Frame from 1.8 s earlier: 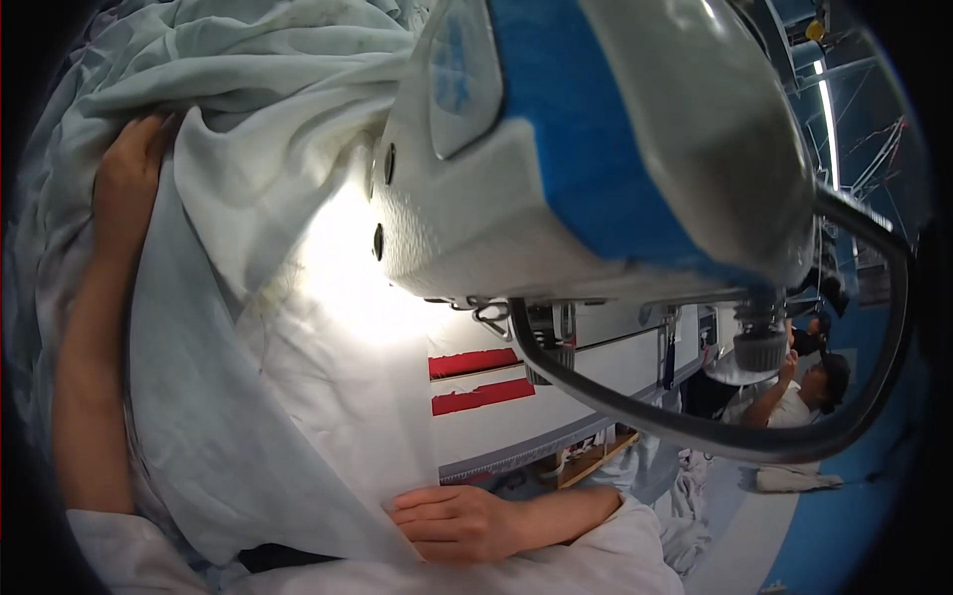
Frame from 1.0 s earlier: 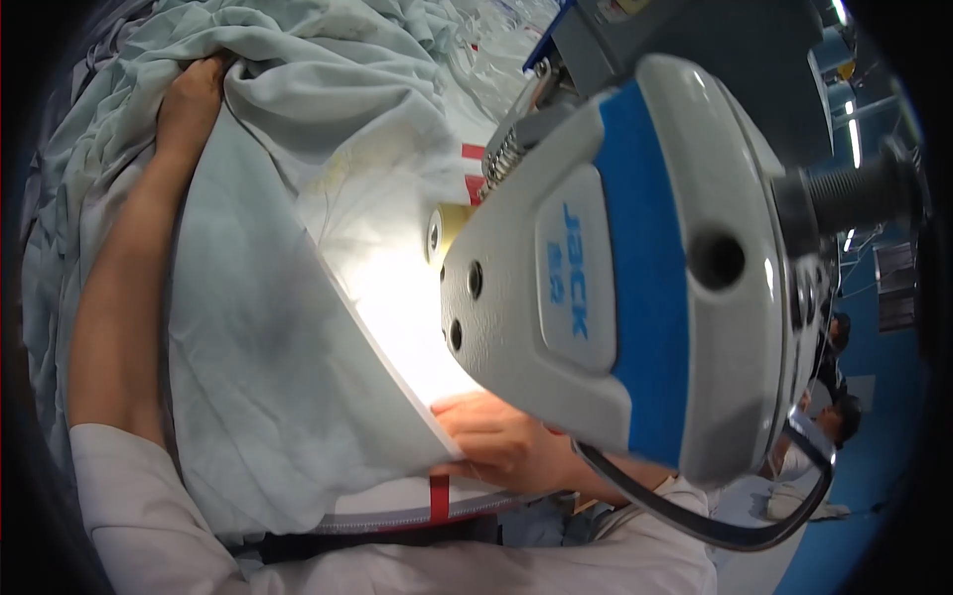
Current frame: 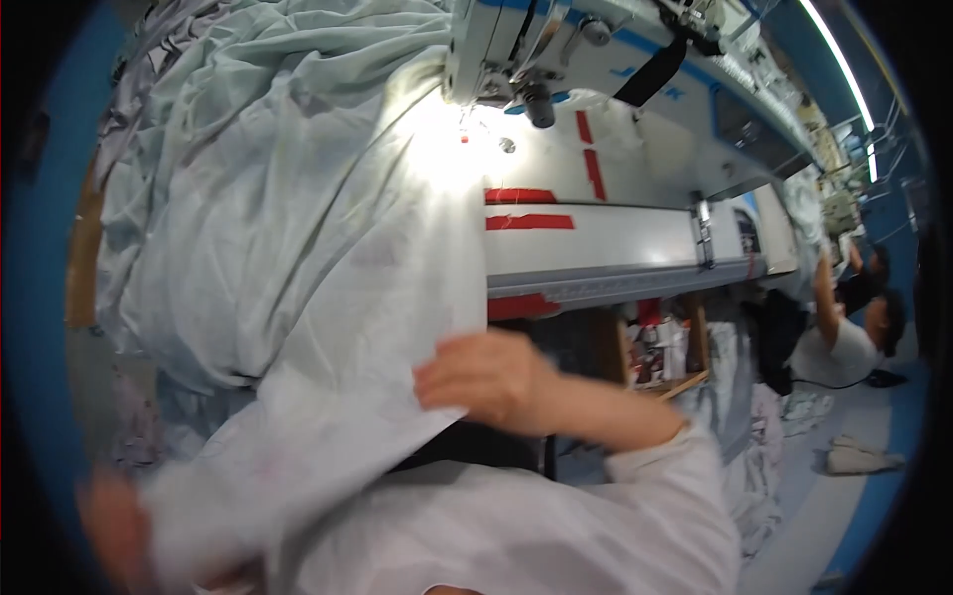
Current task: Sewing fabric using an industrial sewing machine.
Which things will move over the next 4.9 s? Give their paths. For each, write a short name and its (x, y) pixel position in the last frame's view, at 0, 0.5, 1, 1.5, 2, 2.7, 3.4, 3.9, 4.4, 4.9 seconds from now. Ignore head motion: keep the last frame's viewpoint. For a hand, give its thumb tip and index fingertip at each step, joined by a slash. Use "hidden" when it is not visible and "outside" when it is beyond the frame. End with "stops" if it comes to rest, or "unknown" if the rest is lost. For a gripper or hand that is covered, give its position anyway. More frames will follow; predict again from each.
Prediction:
large pale green floral fabric: (313, 231) (394, 143) (393, 105) (383, 240) (366, 300) (384, 179) (393, 178) (390, 165) (354, 142) (399, 102)
left hand: (150, 401)/(153, 385) (363, 178)/(368, 165) (374, 119)/(377, 108) (424, 445)/(439, 434) (472, 488)/(477, 481) (340, 132)/(324, 113) (364, 113)/(335, 99) (363, 90)/(337, 80) (230, 267)/(197, 208) (341, 73)/(343, 18)
right hand: (448, 388)/(428, 379) (464, 364)/(467, 341) (467, 282)/(476, 263) (468, 365)/(460, 314) (489, 477)/(486, 473) (496, 405)/(495, 401) (500, 350)/(496, 351) (501, 334)/(497, 329) (502, 332)/(495, 327) (502, 322)/(493, 319)

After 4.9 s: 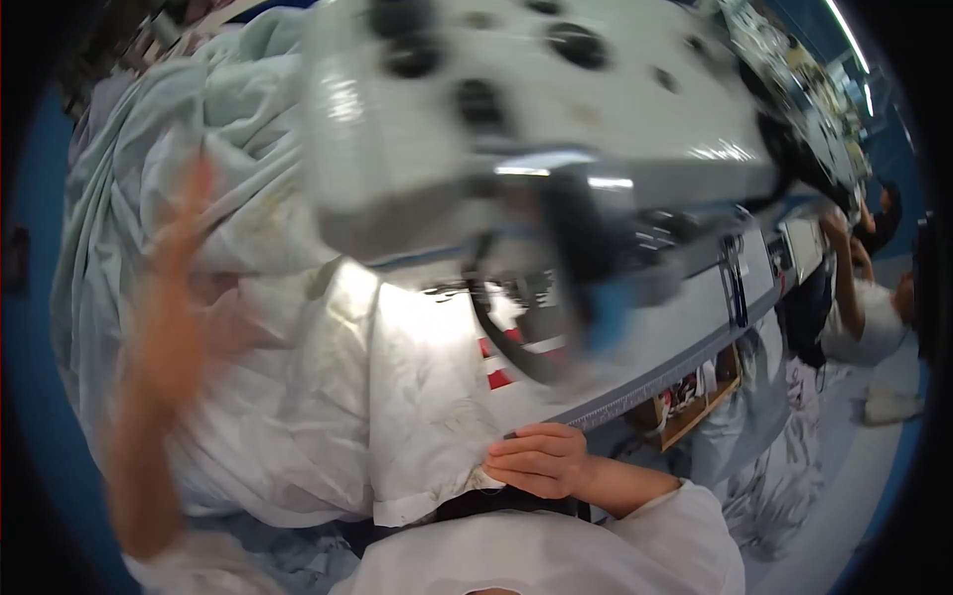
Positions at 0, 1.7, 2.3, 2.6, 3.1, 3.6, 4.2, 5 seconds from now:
large pale green floral fabric: (276, 312) (286, 382) stops
white printed care labels: hidden hidden (651, 344) (661, 338) (675, 365) (591, 432) (608, 439) (600, 473)
left hand: (207, 245)/(184, 155) (420, 461)/(388, 390) (415, 462)/(388, 395) (416, 468)/(404, 411) (555, 501)/(564, 445) (612, 446)/(603, 436) (604, 444)/(601, 433) (576, 457)/(584, 449)
right hand: (501, 466)/(492, 467) (637, 346)/(644, 349) (655, 338)/(658, 339) (672, 330)/(669, 331) (667, 365)/(667, 368) (692, 591)/outside (609, 445)/(619, 438) (624, 492)/(624, 488)

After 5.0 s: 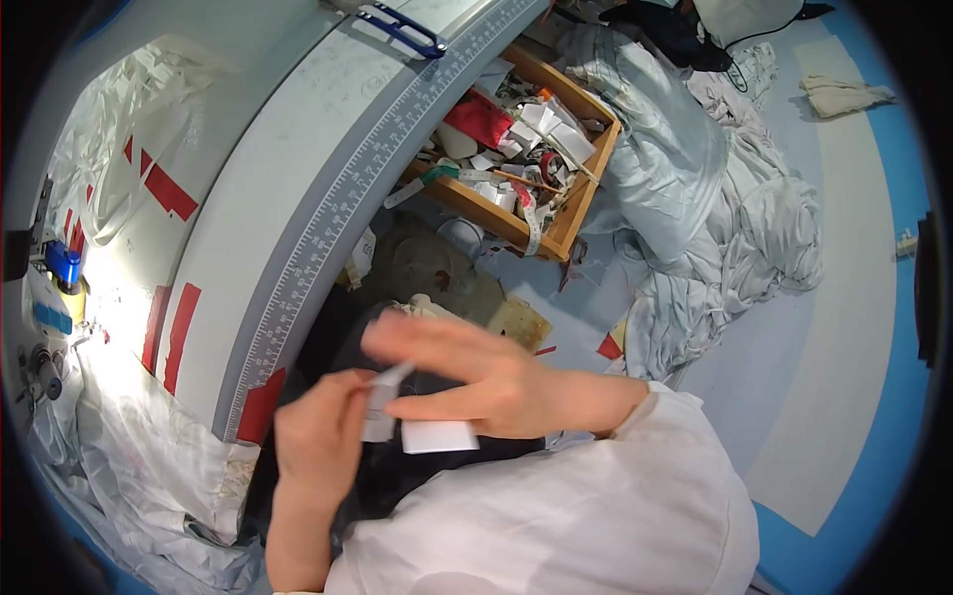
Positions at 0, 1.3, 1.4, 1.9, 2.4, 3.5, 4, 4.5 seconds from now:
white printed care labels: (384, 402) (289, 446) (276, 444) (244, 429) (260, 487) (249, 486) (165, 431) (117, 374)
left hand: (354, 390)/(352, 378) (293, 460)/(239, 422) (285, 457)/(246, 423) (223, 492)/(185, 485) (274, 493)/(249, 470) (252, 483)/(240, 481) (161, 429)/(165, 435) (106, 362)/(121, 389)
right hand: (435, 415)/(422, 415) (285, 451)/(269, 444) (283, 453)/(265, 441) (284, 449)/(265, 441) (268, 495)/(254, 472) (257, 481)/(233, 454) (222, 431)/(182, 423) (199, 417)/(178, 417)

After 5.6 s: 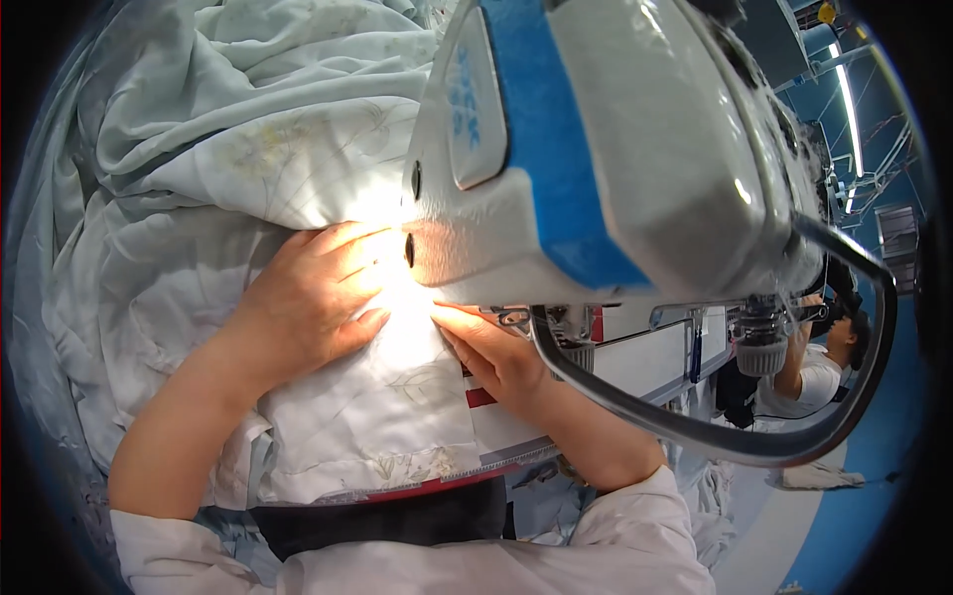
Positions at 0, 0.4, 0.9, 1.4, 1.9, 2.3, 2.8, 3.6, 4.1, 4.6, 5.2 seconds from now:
large pale green floral fabric: (238, 223) (196, 361) (196, 361) (196, 361) (196, 361) (196, 361) (196, 361) (196, 361) (196, 361) (82, 293) (119, 233)
small red and gold packet: hidden hidden hidden hidden hidden (352, 555) (630, 404) hidden hidden hidden hidden
left hand: (378, 314)/(393, 276) (249, 495)/(260, 492) outside/(316, 590) (309, 560)/(298, 540) (280, 594)/(278, 585) (364, 558)/(360, 515) (447, 534)/(462, 505) (430, 528)/(450, 509) (250, 515)/(186, 512) (113, 494)/(108, 483) unknown
right hand: (456, 339)/(436, 313) (513, 320)/(499, 311) (492, 313)/(481, 296) (503, 305)/(495, 283) (532, 353)/(525, 333) outside/(387, 565) (612, 413)/(612, 408) (528, 458)/(531, 447) (291, 552)/(252, 552) (156, 592)/(130, 564) (571, 445)/(565, 409)

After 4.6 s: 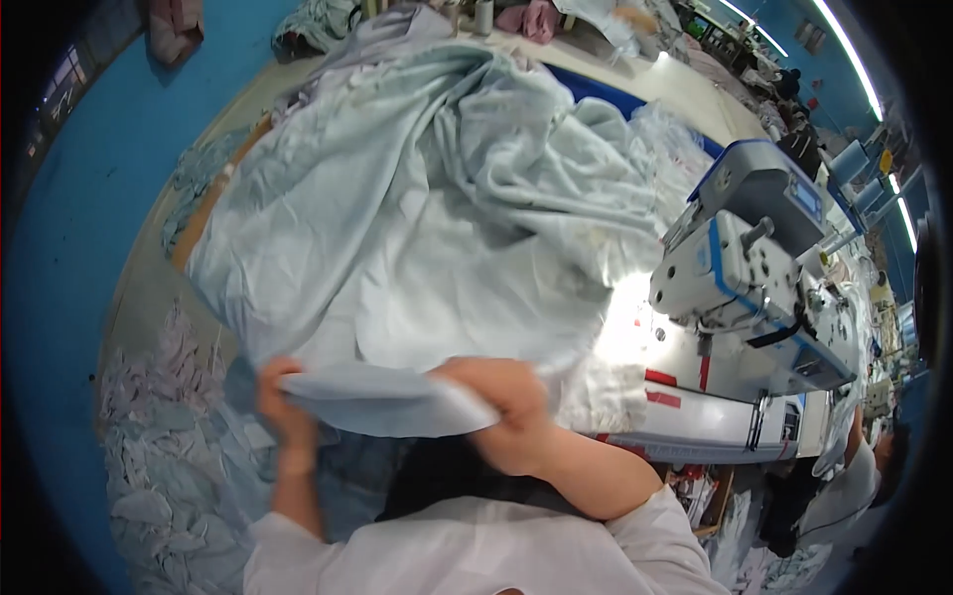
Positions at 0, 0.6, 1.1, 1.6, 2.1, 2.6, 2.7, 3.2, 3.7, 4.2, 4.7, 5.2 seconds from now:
large pale green floral fabric: (424, 238) (452, 226) (488, 245) (438, 230) (427, 238) (425, 239) (425, 240) (424, 231) (462, 236) (397, 225) (424, 230) (441, 236)
left hand: (284, 380)/(282, 370) (245, 107)/(258, 92) (259, 167)/(275, 146) (239, 208)/(240, 186) (206, 228)/(213, 235) (196, 286)/(196, 281) (195, 294)/(194, 288) (69, 199)/(69, 194) unknown
right hand: (444, 412)/(424, 391) (667, 455)/(669, 430) (569, 376)/(588, 358) (574, 367)/(580, 362) (576, 374)/(581, 367) (571, 368)/(577, 352) (573, 371)/(578, 354) (605, 414)/(619, 409) (660, 416)/(666, 414) (681, 412)/(686, 417) (671, 410)/(681, 410) (650, 392)/(656, 389)

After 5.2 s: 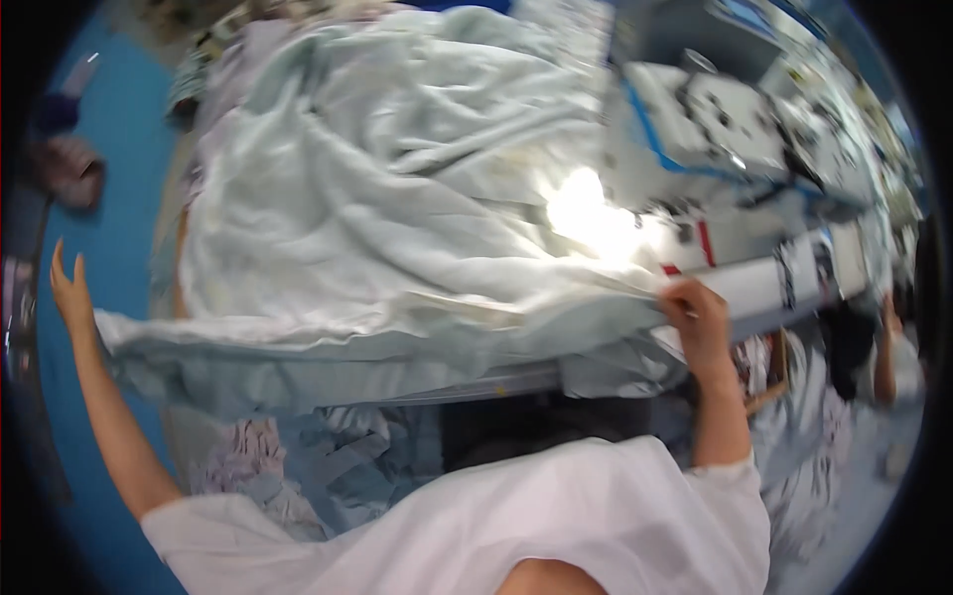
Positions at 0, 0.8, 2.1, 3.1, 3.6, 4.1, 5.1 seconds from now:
large pale green floral fabric: (387, 223) (521, 235) (429, 220) (479, 219) (504, 193) (494, 209) (502, 223)
left hand: (71, 255)/(60, 241) (253, 375)/(251, 348) (106, 325)/(110, 318) (341, 229)/(310, 193) (385, 178)/(348, 164) (377, 174)/(333, 161) (596, 362)/(617, 295)
right hand: (660, 302)/(665, 299) (569, 352)/(572, 343) (615, 310)/(622, 307) (616, 356)/(613, 351) (627, 325)/(624, 318) (639, 311)/(634, 305) (641, 312)/(628, 295)

